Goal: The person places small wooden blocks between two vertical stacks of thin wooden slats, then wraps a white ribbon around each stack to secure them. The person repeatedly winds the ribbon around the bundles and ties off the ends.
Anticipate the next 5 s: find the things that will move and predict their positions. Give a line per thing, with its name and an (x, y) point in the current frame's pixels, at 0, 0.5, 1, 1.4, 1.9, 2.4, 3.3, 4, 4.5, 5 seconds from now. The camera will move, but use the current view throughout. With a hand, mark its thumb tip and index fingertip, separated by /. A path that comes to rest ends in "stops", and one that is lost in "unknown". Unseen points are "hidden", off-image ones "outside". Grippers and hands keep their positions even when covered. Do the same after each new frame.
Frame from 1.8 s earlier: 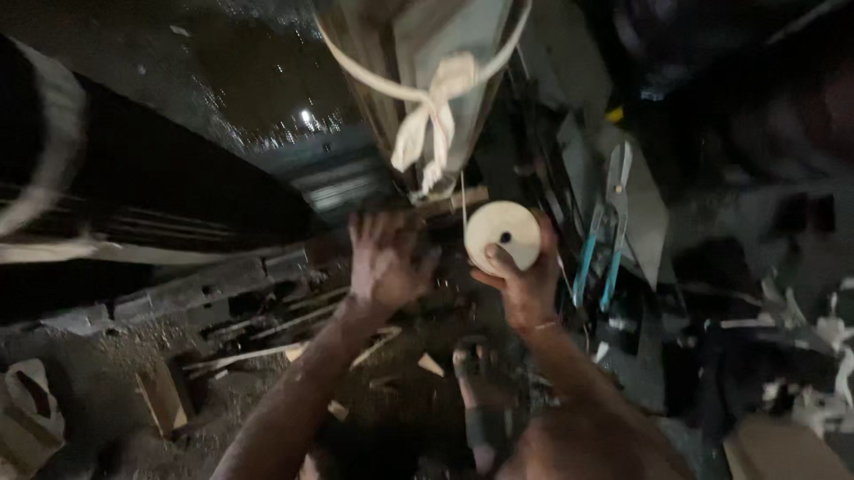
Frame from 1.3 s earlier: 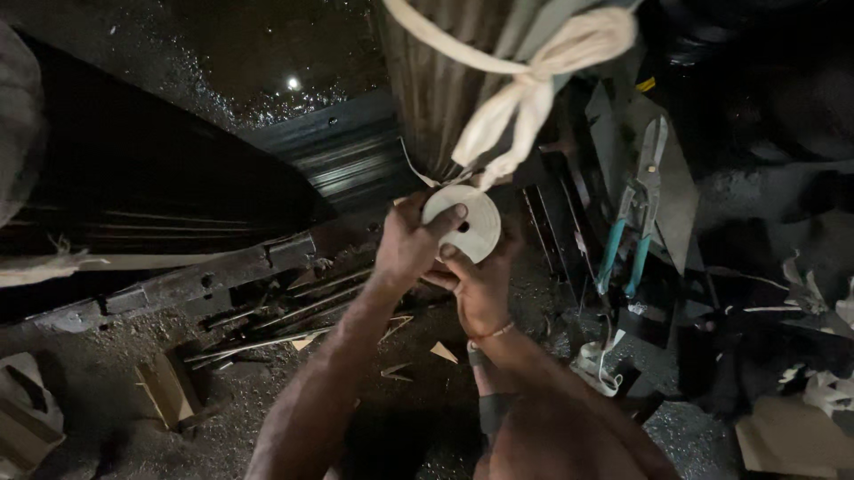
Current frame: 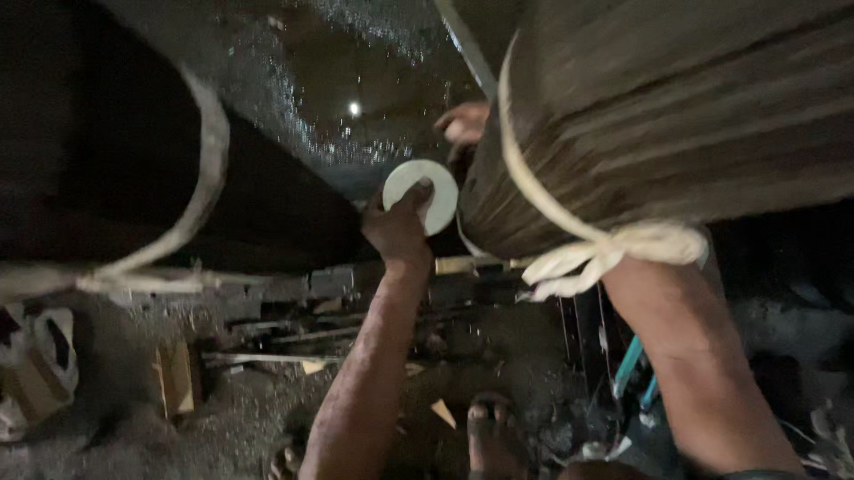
roll of white ribbon: (420, 197) (436, 160) (452, 125) (470, 112) (477, 139) (517, 136) (469, 324) (415, 275) (412, 249) (418, 195)
left hand: (423, 184)/(408, 176) (426, 116)/(417, 96) (464, 265)/(474, 233) (450, 271)/(455, 232) (450, 276)/(462, 228) (436, 270)/(395, 196) (469, 304)/(459, 290) (420, 275)/(418, 249) (415, 240)/(407, 220) (422, 185)/(410, 177)
right hand: (439, 149)/(431, 140) (490, 140)/(493, 112) (441, 155)/(446, 112) (458, 129)/(484, 84) (475, 140)/(501, 116) (502, 148)/(547, 120) (479, 348)/(509, 333) (415, 293)/(452, 241) (413, 284)/(443, 230) (581, 175)/(579, 154)

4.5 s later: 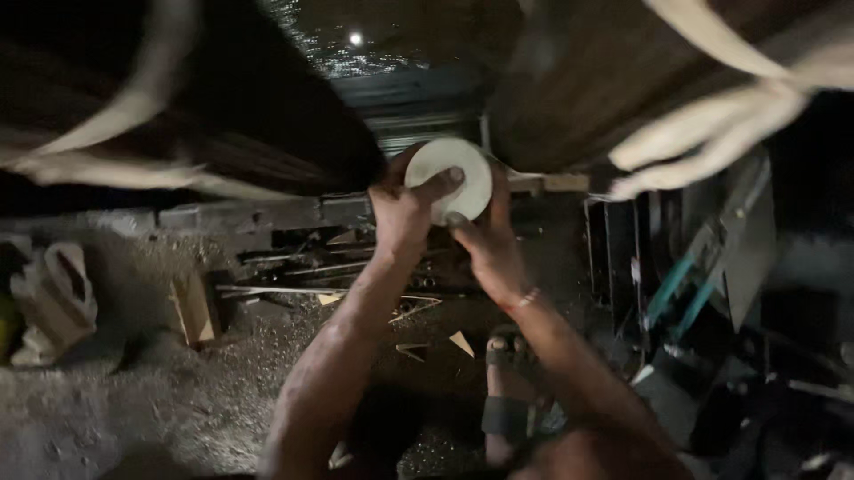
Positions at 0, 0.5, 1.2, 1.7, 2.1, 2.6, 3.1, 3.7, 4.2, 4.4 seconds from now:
roll of white ribbon: (448, 180) (453, 118) (548, 10) outside (644, 71) (675, 178) (522, 247) (471, 189) (468, 114) (485, 55)
left hand: (453, 169)/(442, 147) (459, 105)/(443, 97) (484, 52)/(483, 38) (542, 108)/(550, 86) (487, 100)/(491, 97) (479, 186)/(467, 146) (511, 214)/(504, 195) (473, 175)/(459, 143) (470, 95)/(443, 84) (483, 35)/(461, 27)
right hand: (451, 217)/(482, 158) (648, 89)/(645, 65) (546, 55)/(547, 8) (581, 67)/(615, 12) (573, 23)/outside (659, 185)/(729, 169) (536, 255)/(553, 217) (475, 208)/(502, 150) (660, 106)/(642, 116) outside

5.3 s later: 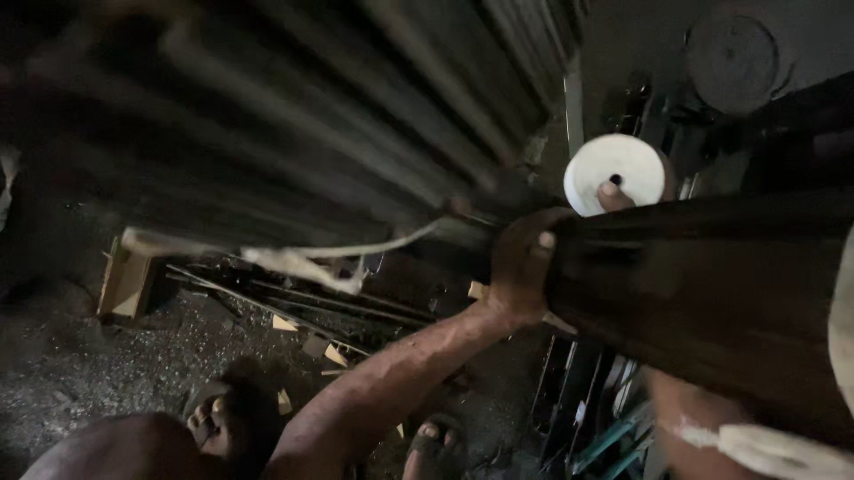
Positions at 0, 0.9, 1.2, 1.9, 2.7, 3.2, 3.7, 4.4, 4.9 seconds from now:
roll of white ribbon: (615, 179) (650, 255) (624, 385) (463, 333) (488, 224) (589, 148) (615, 167) (639, 253) (661, 331)
left hand: (548, 238)/(568, 222) (461, 273)/(496, 235) (481, 314)/(481, 272) (477, 311)/(481, 289) (492, 221)/(482, 198) (595, 138)/(574, 131) (555, 237)/(572, 214) (511, 229)/(524, 227) (475, 316)/(480, 248)
right hand: (600, 210)/(626, 185) (637, 252)/(691, 253) (601, 392)/(661, 391) (483, 352)/(501, 306) (591, 330)/(584, 310) (578, 161)/(587, 97) (623, 191)/(644, 164) (633, 187)/(673, 163) (643, 340)/(700, 343)

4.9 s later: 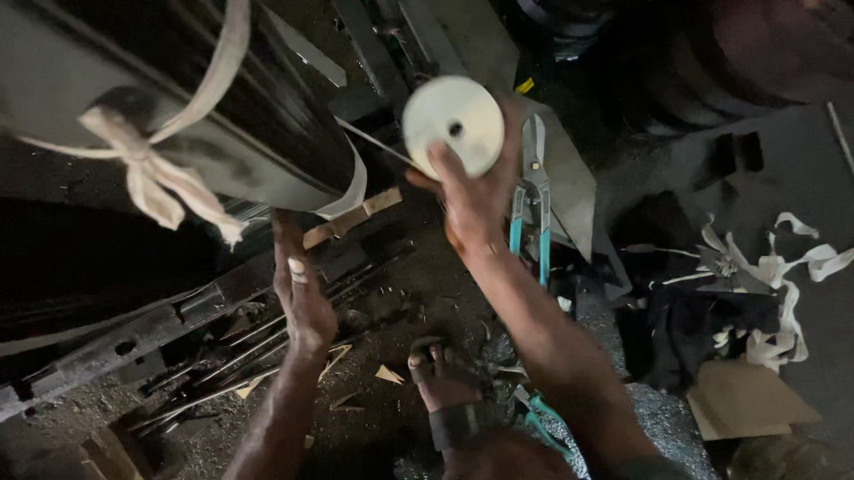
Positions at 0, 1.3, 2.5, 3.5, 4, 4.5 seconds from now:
roll of white ribbon: (454, 128) (277, 222) (322, 26) (379, 24) (496, 178) (382, 296)
left hand: (288, 262)/(276, 208) (261, 216)/(238, 191) (362, 193)/(248, 93) (368, 227)/(227, 133) (363, 244)/(293, 209) (354, 264)/(344, 227)
right hand: (435, 150)/(499, 104) (323, 259)/(321, 191) (349, 44)/(349, 13) (321, 34)/outside (467, 200)/(542, 148) (394, 301)/(421, 243)

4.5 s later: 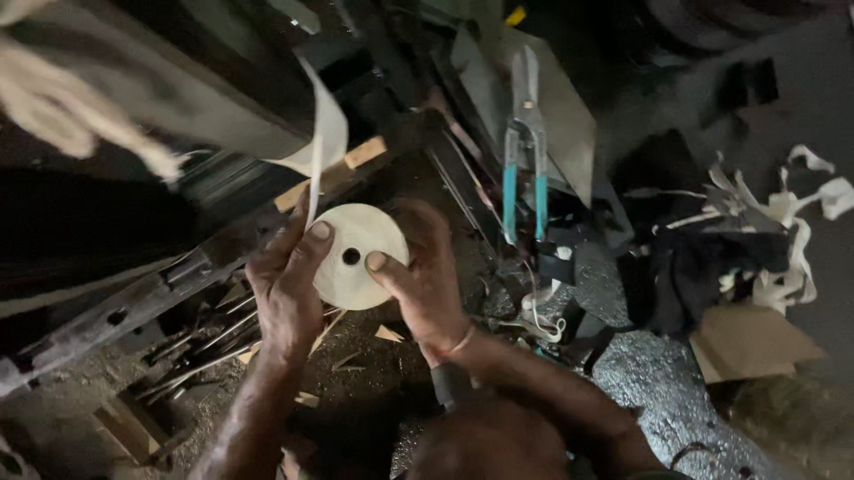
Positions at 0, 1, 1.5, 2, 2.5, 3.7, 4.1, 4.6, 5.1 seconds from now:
roll of white ribbon: (355, 256) (212, 136) outside outside hidden hidden hidden hidden outside
left hand: (322, 223)/(311, 186) (200, 128)/(188, 115) (243, 4)/outside outside unknown
right hand: (366, 260)/(395, 200) (350, 233)/(342, 165) outside (204, 0)/outside outside unknown

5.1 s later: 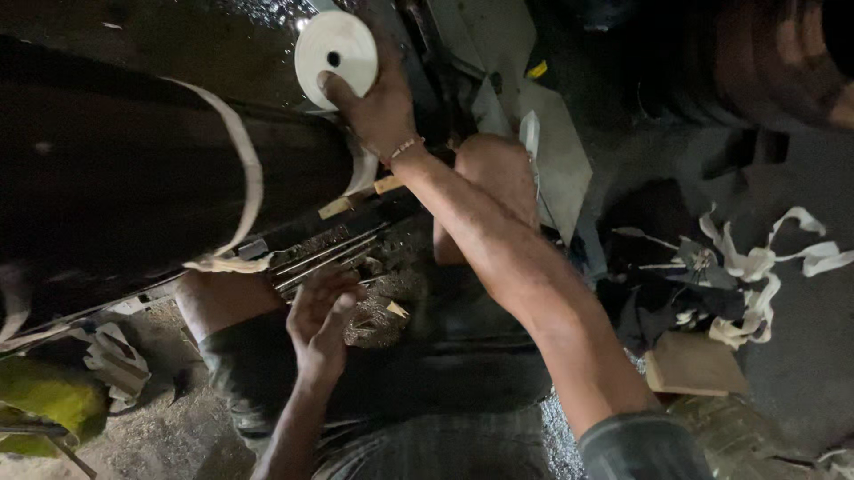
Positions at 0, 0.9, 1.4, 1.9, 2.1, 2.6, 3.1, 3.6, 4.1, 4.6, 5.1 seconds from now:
roll of white ribbon: (335, 60) (384, 234) (366, 252) (310, 222) (296, 206) (337, 97) outside (427, 17) (434, 64) (443, 123) (369, 249)
left hand: (344, 294)/(335, 268) (353, 223)/(370, 213) (360, 230)/(366, 213) (312, 218)/(308, 200) (297, 201)/(288, 186) (282, 124)/(271, 119) (296, 113)/(284, 105) (389, 176)/(356, 147) (306, 167)/(313, 130) (362, 211)/(372, 185) (354, 220)/(372, 230)
right hand: (325, 78)/(361, 16) (394, 258)/(432, 222) (367, 271)/(375, 208) (318, 259)/(342, 182) (347, 268)/(355, 214) (406, 1)/outside (372, 7)/outside (438, 69)/(449, 26) (348, 41)/outside (413, 146)/(494, 106) (373, 274)/(406, 225)

